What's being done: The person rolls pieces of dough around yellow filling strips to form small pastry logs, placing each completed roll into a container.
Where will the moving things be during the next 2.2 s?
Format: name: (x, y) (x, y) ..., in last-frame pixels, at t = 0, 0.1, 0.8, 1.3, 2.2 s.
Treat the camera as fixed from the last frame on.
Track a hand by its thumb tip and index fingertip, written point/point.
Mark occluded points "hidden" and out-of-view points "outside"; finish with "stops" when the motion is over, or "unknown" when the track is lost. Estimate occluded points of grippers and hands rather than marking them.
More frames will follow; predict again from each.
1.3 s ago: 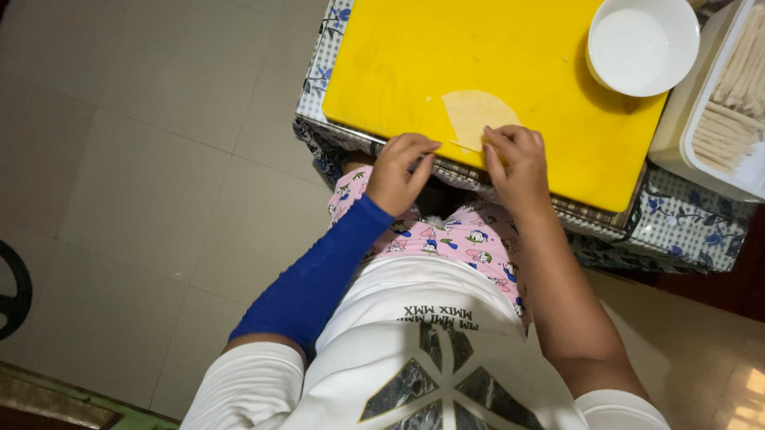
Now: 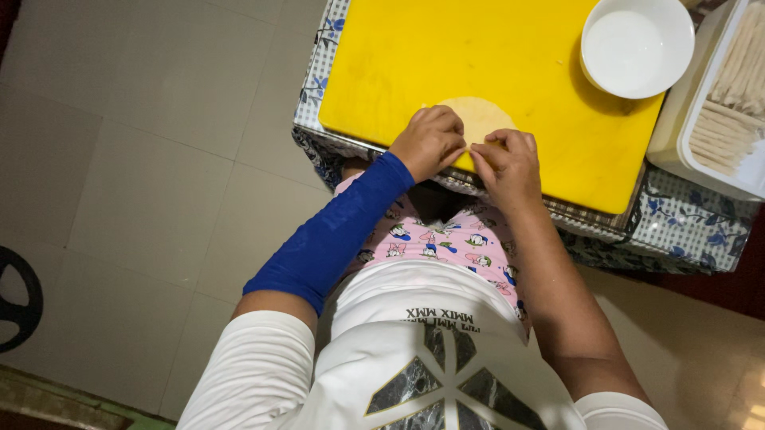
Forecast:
left hand: (462, 152)/(456, 148) (463, 154)/(457, 151) (461, 159)/(461, 155) (463, 157)/(458, 153) (468, 185)/(472, 144)

